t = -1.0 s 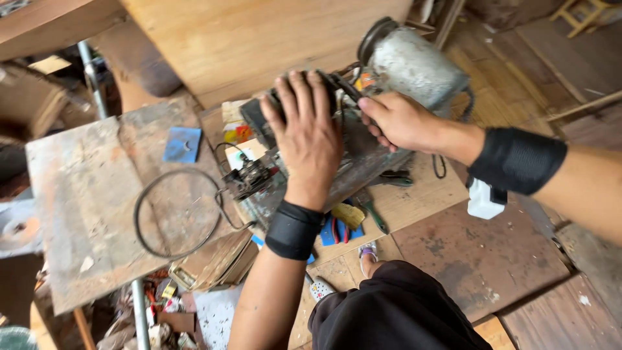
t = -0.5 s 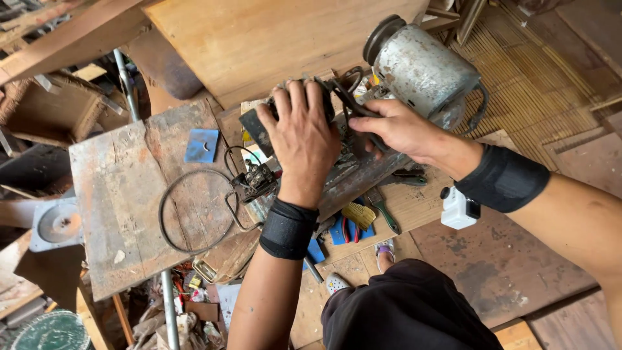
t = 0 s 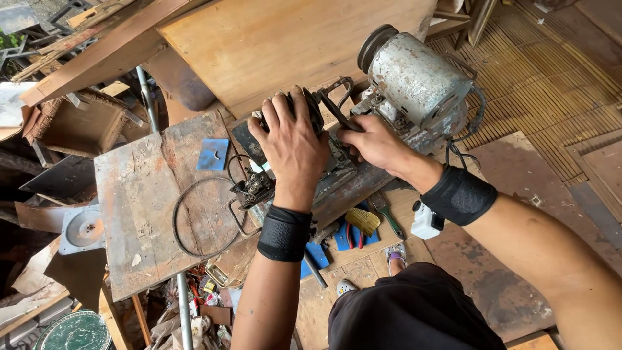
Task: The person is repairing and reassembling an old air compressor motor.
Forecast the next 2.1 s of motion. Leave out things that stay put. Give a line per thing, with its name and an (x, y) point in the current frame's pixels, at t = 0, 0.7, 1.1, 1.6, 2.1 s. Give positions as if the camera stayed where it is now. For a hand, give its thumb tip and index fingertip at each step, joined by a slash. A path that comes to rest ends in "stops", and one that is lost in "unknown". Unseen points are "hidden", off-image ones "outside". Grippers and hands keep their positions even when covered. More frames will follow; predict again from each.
dark metal pliers: (339, 115) (344, 112) (350, 116) (353, 99) (338, 95)
left hand: (321, 131)/(291, 87) (314, 117)/(294, 92) (317, 127)/(297, 94) (309, 101)/(294, 77) (318, 105)/(300, 82)
right hand: (340, 136)/(337, 140) (347, 125)/(350, 139) (354, 137)/(350, 134) (357, 127)/(343, 108) (346, 124)/(333, 104)

